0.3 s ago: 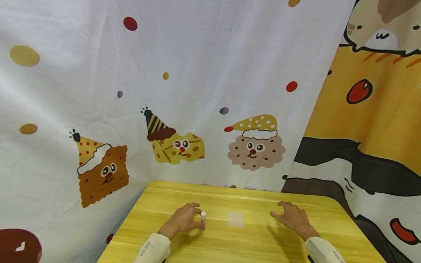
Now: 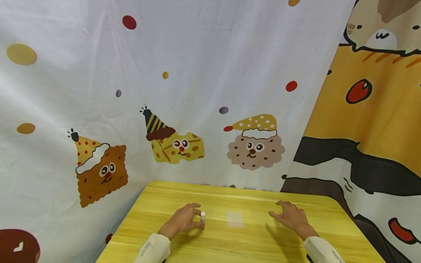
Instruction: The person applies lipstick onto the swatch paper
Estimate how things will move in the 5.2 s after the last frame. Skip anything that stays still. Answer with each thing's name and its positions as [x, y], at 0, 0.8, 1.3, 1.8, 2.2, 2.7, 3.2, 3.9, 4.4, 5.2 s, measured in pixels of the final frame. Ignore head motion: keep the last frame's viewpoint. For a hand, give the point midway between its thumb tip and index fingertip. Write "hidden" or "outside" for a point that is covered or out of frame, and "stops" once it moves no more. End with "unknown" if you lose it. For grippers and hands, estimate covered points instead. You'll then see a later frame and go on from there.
pink lipstick tube: [203, 222] [209, 214] [214, 211] [216, 210] [216, 209] [219, 208] [223, 207] [232, 206] stops
pale pink lipstick cap with applicator wand: [203, 214] [210, 208] [217, 206] [220, 207] [222, 206] [225, 205] [229, 205] [237, 205] [240, 205] [241, 204]
left hand: [205, 227] [211, 220] [217, 216] [218, 215] [220, 213] [223, 211] [227, 211] [236, 209] stops
right hand: [273, 210] [269, 208] [266, 208] [265, 208] [260, 208] [253, 205] [251, 204] [245, 204] stops

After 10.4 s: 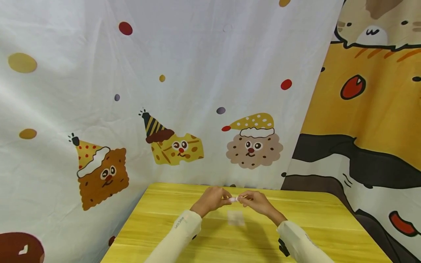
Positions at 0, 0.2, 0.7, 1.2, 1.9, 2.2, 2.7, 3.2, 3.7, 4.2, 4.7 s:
pink lipstick tube: [232, 199] [230, 198] [230, 195] [229, 193] [229, 192] [230, 192] [229, 192] [226, 193] [223, 192] [220, 191] [211, 191]
pale pink lipstick cap with applicator wand: [238, 199] [238, 197] [237, 194] [238, 193] [238, 191] [239, 192] [242, 192] [244, 193] [248, 191] [251, 191] [255, 193]
left hand: [233, 202] [232, 200] [232, 197] [232, 195] [231, 194] [232, 194] [230, 194] [228, 194] [226, 194] [222, 193] [214, 193]
right hand: [240, 199] [239, 199] [239, 195] [239, 195] [239, 193] [241, 195] [244, 195] [245, 195] [250, 195] [254, 194] [257, 196]

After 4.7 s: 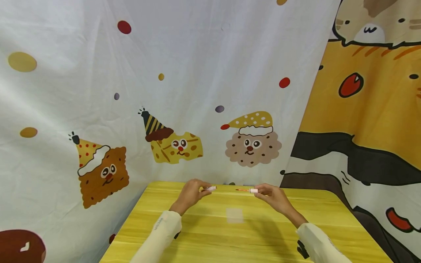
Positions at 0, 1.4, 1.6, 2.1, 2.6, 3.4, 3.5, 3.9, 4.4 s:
pink lipstick tube: [210, 189] [192, 202] [191, 203] [191, 204] [192, 204] [199, 204] [200, 205] [199, 204] [194, 202]
left hand: [213, 191] [194, 205] [193, 206] [193, 208] [193, 208] [202, 206] [201, 207] [201, 206] [196, 206]

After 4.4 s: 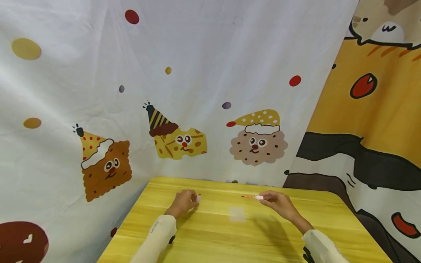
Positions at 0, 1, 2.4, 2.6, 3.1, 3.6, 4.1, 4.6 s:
pale pink lipstick cap with applicator wand: [259, 197] [260, 199] [266, 205] [267, 207] [262, 209] [257, 206] [254, 206] [253, 207]
left hand: [199, 204] [196, 203] [233, 211] [233, 213] [233, 215] [231, 217] stops
right hand: [262, 200] [262, 201] [269, 209] [269, 210] [265, 211] [259, 209] [257, 208] [255, 209]

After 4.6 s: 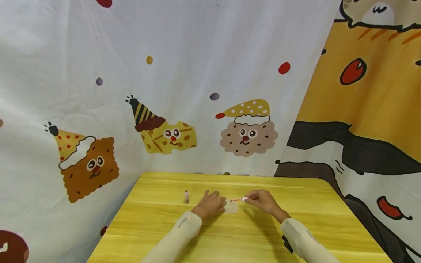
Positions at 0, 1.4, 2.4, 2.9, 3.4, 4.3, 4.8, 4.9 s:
left hand: [224, 211] [224, 210] [224, 210] [225, 210] [226, 209] [221, 197] [201, 191] [198, 191]

